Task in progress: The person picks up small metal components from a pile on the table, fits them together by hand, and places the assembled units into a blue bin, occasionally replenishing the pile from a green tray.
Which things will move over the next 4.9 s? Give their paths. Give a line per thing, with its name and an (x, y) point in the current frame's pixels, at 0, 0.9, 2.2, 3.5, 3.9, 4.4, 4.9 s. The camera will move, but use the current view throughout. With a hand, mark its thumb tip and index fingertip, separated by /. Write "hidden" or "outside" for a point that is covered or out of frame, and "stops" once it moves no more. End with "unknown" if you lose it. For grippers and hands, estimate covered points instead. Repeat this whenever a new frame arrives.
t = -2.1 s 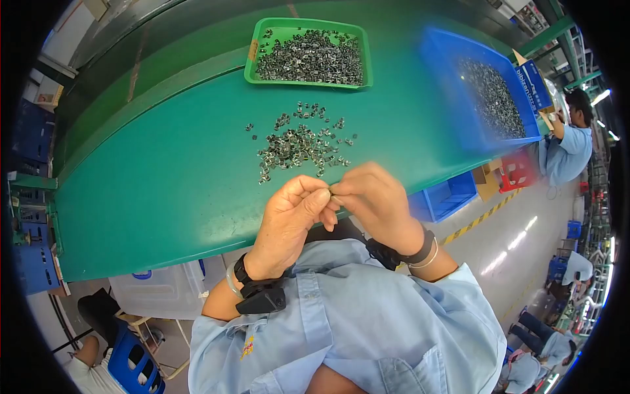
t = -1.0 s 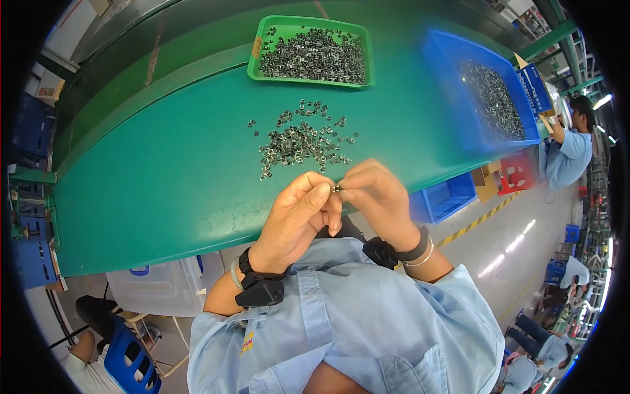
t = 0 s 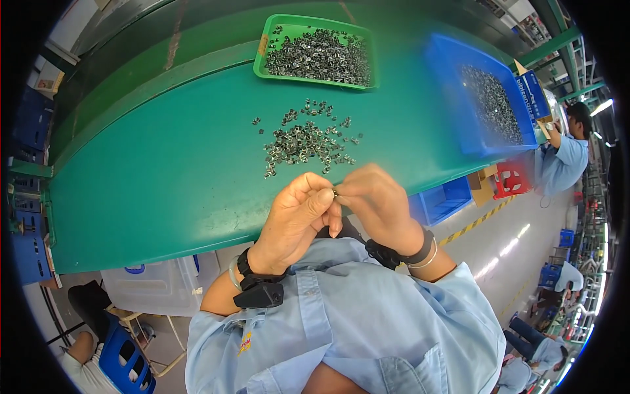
right hand: (343, 198)/(344, 192) (341, 195)/(345, 188) (342, 200)/(343, 192) (341, 197)/(342, 187) (344, 192)/(345, 183) (368, 74)/(368, 68) (367, 145)/(368, 134)

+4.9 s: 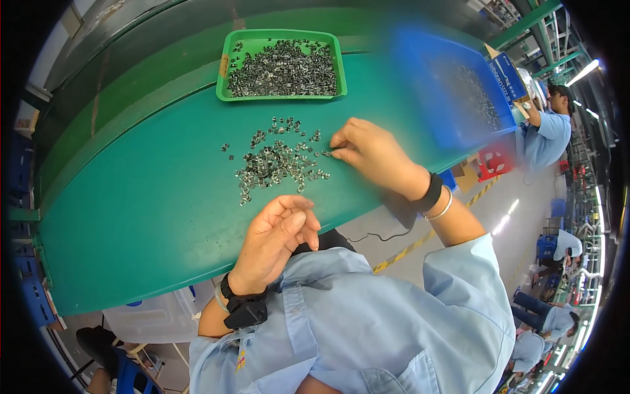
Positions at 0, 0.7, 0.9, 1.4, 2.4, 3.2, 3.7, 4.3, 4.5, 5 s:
small metal component: (331, 149) (316, 214) (318, 215) (319, 218) (330, 219) (334, 228) (323, 236) (326, 228) (326, 229) (324, 224)
left hand: (297, 213)/(311, 204) (306, 211)/(315, 208) (306, 213)/(315, 209) (305, 215)/(315, 210) (316, 214)/(318, 221) (314, 221)/(322, 221) (308, 226)/(313, 232) (310, 218)/(317, 226) stops
right hand: (339, 155)/(339, 144) (318, 218)/(321, 208) (318, 221)/(321, 210) (328, 218)/(327, 209) (330, 224)/(331, 211) (333, 225)/(337, 216) (325, 231)/(330, 226) (329, 224)/(333, 219) stops

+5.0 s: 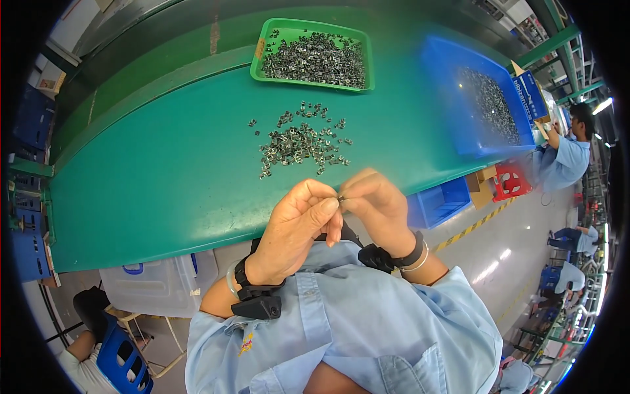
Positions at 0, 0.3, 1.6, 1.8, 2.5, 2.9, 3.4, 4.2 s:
small metal component: hidden hidden (354, 141) (334, 172) (324, 176) (323, 179) (323, 182) (329, 186)
left hand: (329, 196)/(332, 202) (328, 195)/(331, 199) (312, 181)/(324, 179) (321, 173)/(332, 176) (314, 173)/(329, 179) (310, 174)/(325, 184) (312, 181)/(322, 186) (317, 184)/(325, 191)
right hand: (346, 203)/(349, 198) (343, 201)/(346, 195) (360, 152)/(361, 139) (341, 179)/(344, 165) (334, 186)/(336, 172) (331, 187)/(335, 176) (330, 190)/(334, 180) (334, 194)/(338, 183)

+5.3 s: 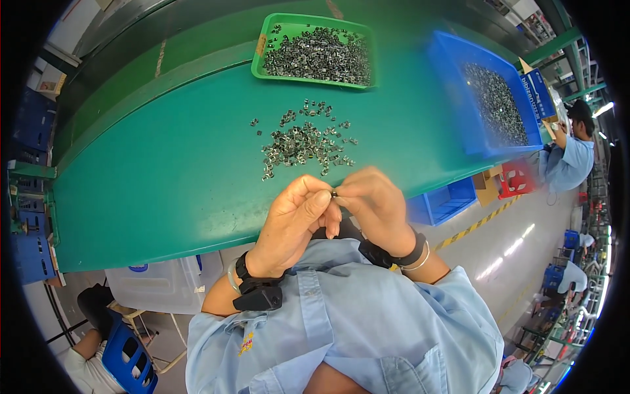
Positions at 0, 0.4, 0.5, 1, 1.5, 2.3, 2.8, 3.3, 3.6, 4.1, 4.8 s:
small metal component: (353, 141) (353, 141) (353, 141) (353, 141) (356, 143) (345, 182) (345, 185) (337, 187) (338, 189) (338, 193) (335, 200)
left hand: (321, 189)/(329, 196) (322, 189)/(332, 194) (319, 190)/(332, 191) (308, 188)/(322, 182) (314, 195)/(327, 189) (332, 184)/(341, 183) (328, 187)/(339, 184) (325, 187)/(335, 188) (323, 189)/(329, 193) (324, 190)/(326, 199) (317, 190)/(326, 199)
right hand: (339, 198)/(343, 191) (339, 199)/(345, 192) (342, 191)/(348, 185) (365, 83)/(369, 77) (365, 151)/(367, 143) (349, 190)/(352, 178) (345, 195)/(351, 181) (339, 194)/(344, 183) (342, 196)/(344, 184) (338, 202)/(342, 189) (338, 204)/(343, 195)

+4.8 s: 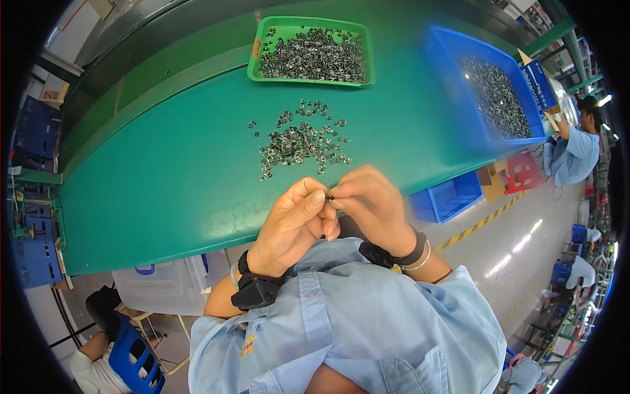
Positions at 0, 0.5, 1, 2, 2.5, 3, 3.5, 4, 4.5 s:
small metal component: (344, 139) (344, 139) (344, 139) (344, 139) (351, 140) (333, 184) (330, 186) (324, 190) (325, 194)
left hand: (313, 188)/(323, 197) (319, 194)/(323, 200) (320, 192)/(329, 199) (310, 193)/(324, 188) (313, 192)/(326, 188) (323, 181)/(331, 180) (319, 186)/(328, 186) (315, 189)/(325, 190) (314, 189)/(318, 194)
right hand: (335, 202)/(339, 192) (336, 203)/(339, 197) (339, 204)/(344, 195) (358, 110)/(360, 101) (356, 149)/(356, 135) (342, 191)/(318, 159) (341, 193)/(339, 147) (336, 193)/(335, 155) (334, 198)/(352, 146)

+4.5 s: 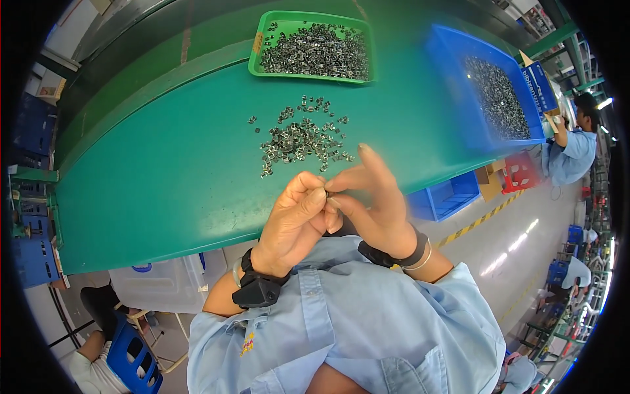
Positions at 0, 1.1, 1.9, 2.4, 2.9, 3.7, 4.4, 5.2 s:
left hand: (316, 187)/(320, 193) (311, 189)/(325, 189) (307, 186)/(319, 190) (309, 186)/(320, 191) (309, 185)/(319, 194) (311, 185)/(322, 192) (310, 176)/(321, 174) (312, 188)/(322, 182)
right hand: (336, 197)/(358, 144) (333, 202)/(342, 175) (330, 193)/(346, 141) (330, 193)/(344, 139) (330, 194)/(340, 136) (328, 195)/(333, 144) (341, 136)/(335, 114) (359, 126)/(346, 108)

